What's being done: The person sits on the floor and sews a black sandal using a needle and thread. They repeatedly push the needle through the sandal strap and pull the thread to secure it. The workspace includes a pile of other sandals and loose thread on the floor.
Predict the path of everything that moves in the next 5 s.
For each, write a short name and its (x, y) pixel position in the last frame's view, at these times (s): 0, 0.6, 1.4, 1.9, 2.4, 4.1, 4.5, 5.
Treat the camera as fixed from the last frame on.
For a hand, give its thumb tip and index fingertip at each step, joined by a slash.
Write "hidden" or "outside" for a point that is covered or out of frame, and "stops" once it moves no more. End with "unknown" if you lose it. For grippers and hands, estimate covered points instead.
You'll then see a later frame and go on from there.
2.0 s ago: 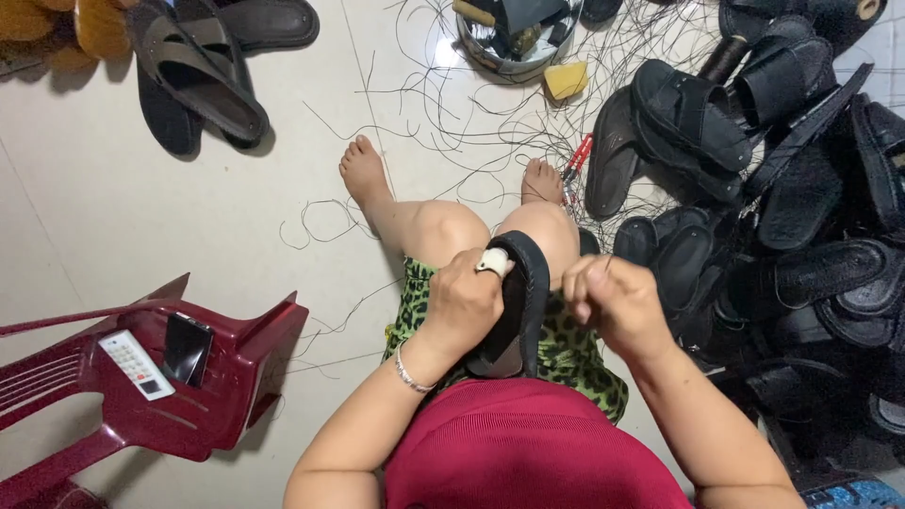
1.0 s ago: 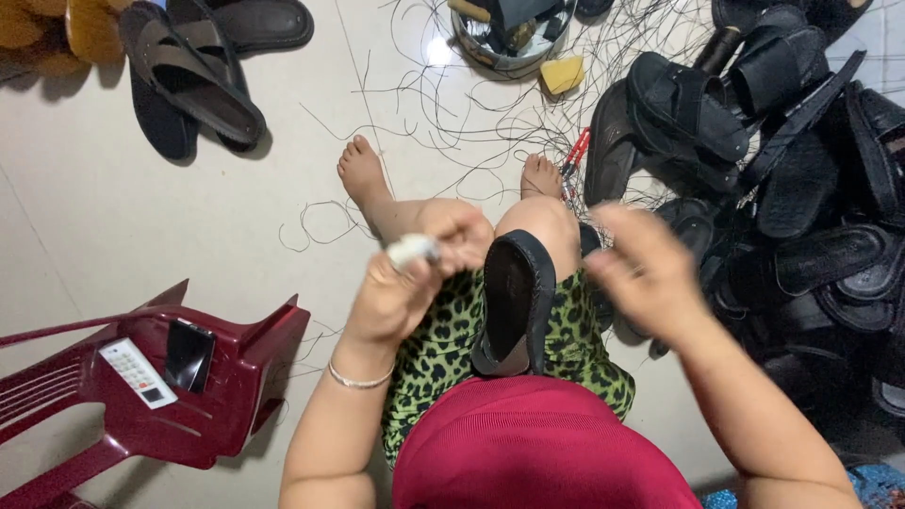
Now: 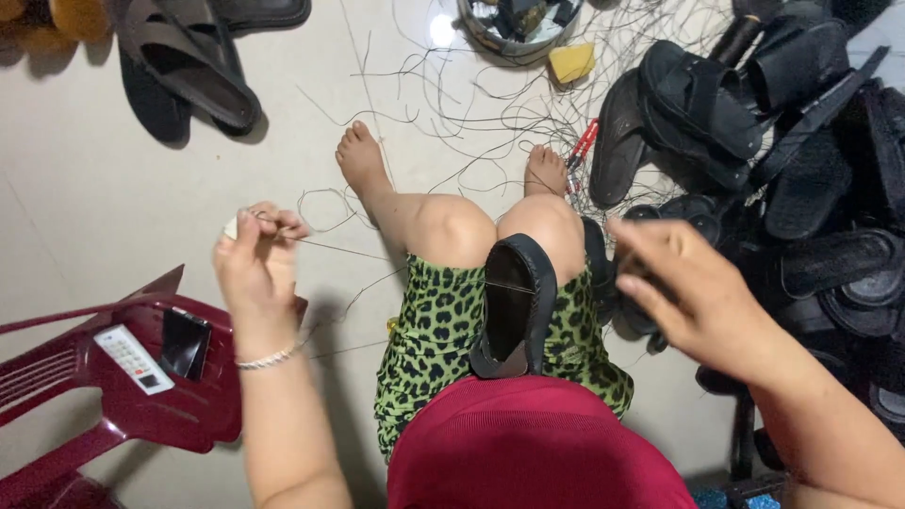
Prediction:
sewing awl needle: hidden (549, 282) (540, 283) (571, 287) hidden hidden (550, 283) (539, 274)
black sewing thread: (389, 259) (523, 289) hidden hidden (543, 299) (442, 261) hidden hidden
left hand: (268, 222)/(287, 241) (537, 313)/(514, 232) (530, 305)/(522, 303) (535, 287)/(525, 291) (511, 267)/(490, 284) (323, 223)/(319, 240) (510, 284)/(479, 223) (544, 303)/(515, 237)
right hand: (621, 287)/(605, 229) (601, 309)/(558, 277) (563, 284)/(549, 263) (625, 299)/(587, 274) (595, 313)/(592, 342) (610, 295)/(573, 254) (591, 299)/(549, 275) (573, 290)/(560, 266)

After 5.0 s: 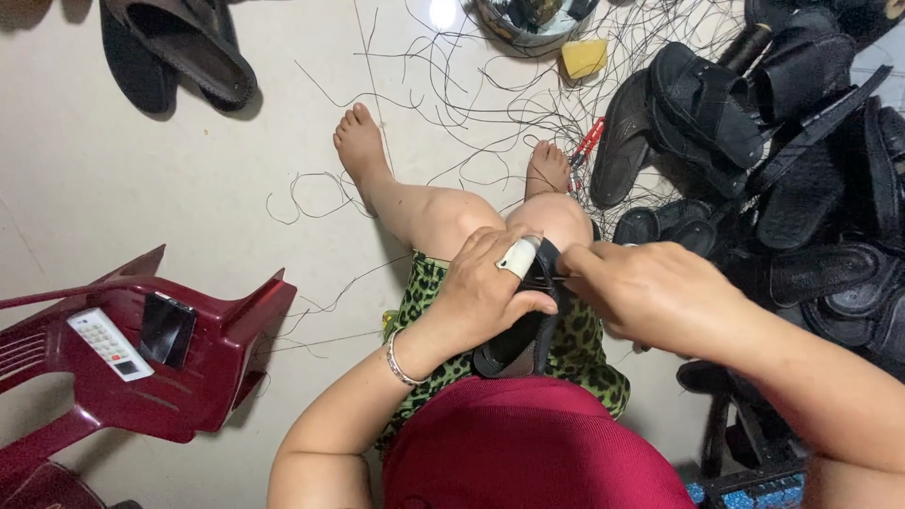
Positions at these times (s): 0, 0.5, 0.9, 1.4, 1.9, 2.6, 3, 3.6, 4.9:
black sandal: (526, 311) (535, 287) (538, 313) (526, 313) (526, 313) (526, 313) (525, 324) (500, 330) (527, 310)
sewing awl needle: (557, 279) (561, 287) (607, 286) hidden hidden hidden hidden (548, 407) (547, 339)
black sewing thread: hidden hidden (578, 289) (545, 301) (677, 250) (484, 243) hidden hidden hidden
left hand: (561, 309)/(536, 240) (569, 355)/(580, 332) (549, 284)/(537, 284) (522, 277)/(514, 252) (480, 319)/(470, 335) (377, 141)/(416, 169) (423, 278)/(427, 273) (496, 403)/(484, 374) (530, 362)/(524, 283)
right hand: (592, 298)/(580, 272) (582, 285)/(572, 264) (665, 311)/(623, 277) (601, 326)/(573, 333) unknown

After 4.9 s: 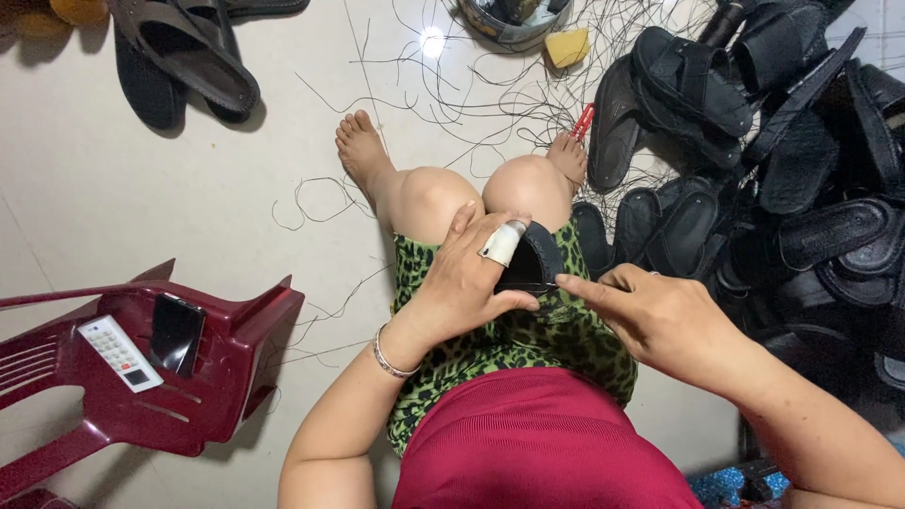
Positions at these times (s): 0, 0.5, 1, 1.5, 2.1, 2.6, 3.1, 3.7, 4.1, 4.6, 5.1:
black sewing thread: hidden hidden hidden hidden hidden (560, 299) (529, 290) (633, 253) (573, 259) (494, 265) (390, 257)
left hand: (539, 308)/(526, 221) (553, 299)/(527, 217) (553, 298)/(527, 213) (538, 290)/(516, 271) (542, 301)/(542, 269) (526, 286)/(522, 279) (502, 270)/(496, 268) (483, 318)/(479, 304) (440, 249)/(473, 240) (343, 185)/(382, 187) (272, 220)/(293, 244)
right hand: (603, 316)/(563, 280) (616, 314)/(574, 274) (611, 314)/(568, 272) (566, 283)/(565, 260) (585, 295)/(565, 272) (608, 303)/(596, 313) (595, 311)/(587, 340) (773, 194)/(762, 205) (563, 293)/(560, 265) (616, 209)/(611, 255) (631, 289)/(609, 232)

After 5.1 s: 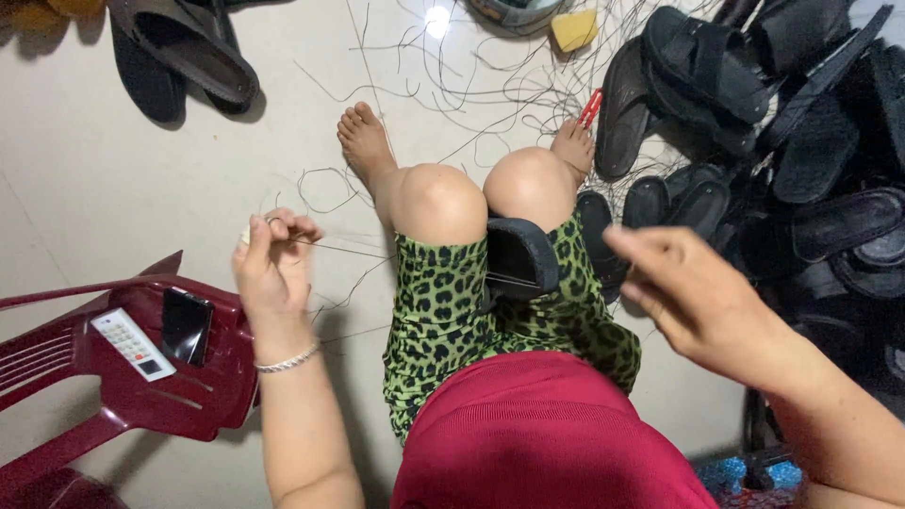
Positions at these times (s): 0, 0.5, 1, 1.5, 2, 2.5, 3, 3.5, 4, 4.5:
black sewing thread: (389, 257) (515, 284) hidden hidden hidden (538, 287) (530, 279) (449, 240) (560, 295) hidden
left hand: (270, 223)/(292, 246) (529, 305)/(505, 216) (552, 298)/(533, 217) (534, 309)/(522, 301) (543, 288)/(545, 263) (518, 275)/(526, 241) (492, 295)/(511, 275) (354, 260)/(372, 248) (520, 298)/(485, 316) (320, 245)/(361, 261)
right hand: (630, 294)/(608, 238) (600, 311)/(564, 276) (596, 295)/(564, 266) (578, 281)/(568, 256) (590, 290)/(567, 269) (602, 311)/(608, 335) (626, 243)/(619, 258) (567, 296)/(556, 259) (586, 299)/(577, 306) (580, 326)/(569, 331)

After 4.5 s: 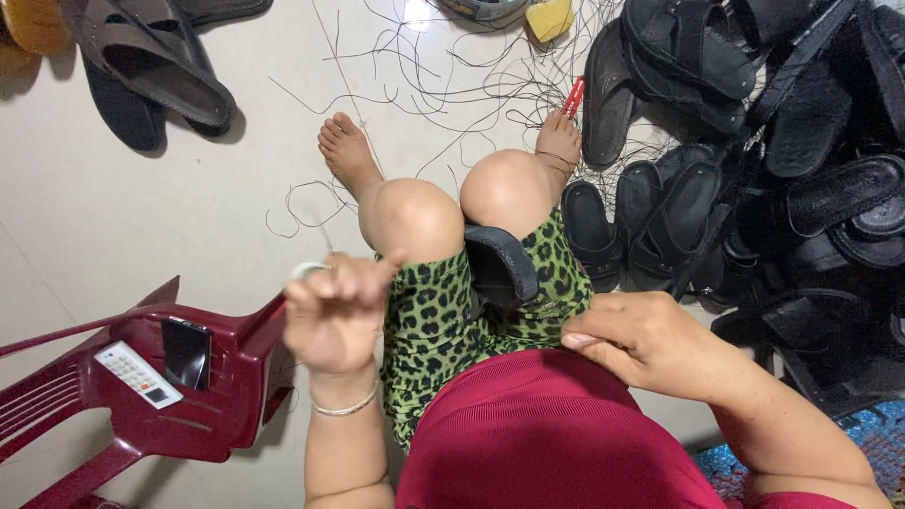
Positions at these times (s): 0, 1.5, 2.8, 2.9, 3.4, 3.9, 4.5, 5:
black sandal: (502, 264) (502, 264) (502, 264) (502, 264) (515, 274) (485, 271) stops
sewing awl needle: hidden (537, 286) (531, 285) (531, 286) (637, 276) hidden hidden hidden
black sewing thread: hidden (484, 293) hidden hidden hidden (547, 316) (504, 290) (470, 286)
left hand: (296, 277)/(338, 291) (409, 255)/(366, 225) (519, 348)/(520, 333) (499, 317)/(505, 303) (505, 282)/(505, 249) (473, 283)/(468, 300) (457, 329)/(439, 347) (261, 242)/(299, 238)
right hand: (565, 336)/(556, 339) (588, 305)/(544, 277) (554, 285)/(538, 262) (554, 288)/(539, 263) (660, 298)/(609, 246) (581, 341)/(561, 350) (777, 148)/(782, 122) (563, 303)/(549, 329)

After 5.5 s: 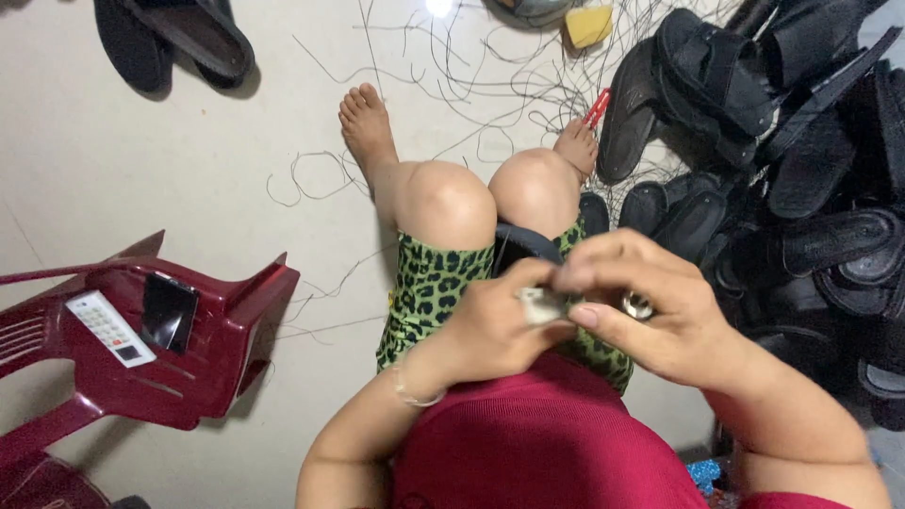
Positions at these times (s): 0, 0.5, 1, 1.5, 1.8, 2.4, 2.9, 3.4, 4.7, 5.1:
black sandal: (526, 246) (526, 246) (544, 261) (529, 254) (533, 254) (555, 274) (537, 259) (537, 259) (537, 259) (529, 260)
sewing awl needle: (636, 304) (562, 284) (558, 280) (553, 276) (562, 281) (647, 285) hidden hidden hidden (561, 280)
black sewing thread: (505, 281) (513, 283) hidden hidden hidden hidden (551, 306) (515, 289) (505, 281) (524, 279)
left hand: (546, 318)/(536, 286) (382, 223)/(363, 211) (566, 302)/(537, 230) (541, 289)/(524, 258) (532, 299)/(536, 284) (551, 265)/(539, 265) (535, 305)/(544, 275) (489, 310)/(514, 313) (297, 233)/(292, 256) (547, 301)/(511, 230)
right hand: (579, 305)/(572, 281) (605, 309)/(567, 274) (622, 302)/(579, 268) (576, 288)/(575, 264) (577, 290)/(572, 262) (631, 301)/(618, 287) (550, 304)/(536, 300) (685, 208)/(682, 183) (621, 296)/(582, 250) (607, 303)/(565, 268)

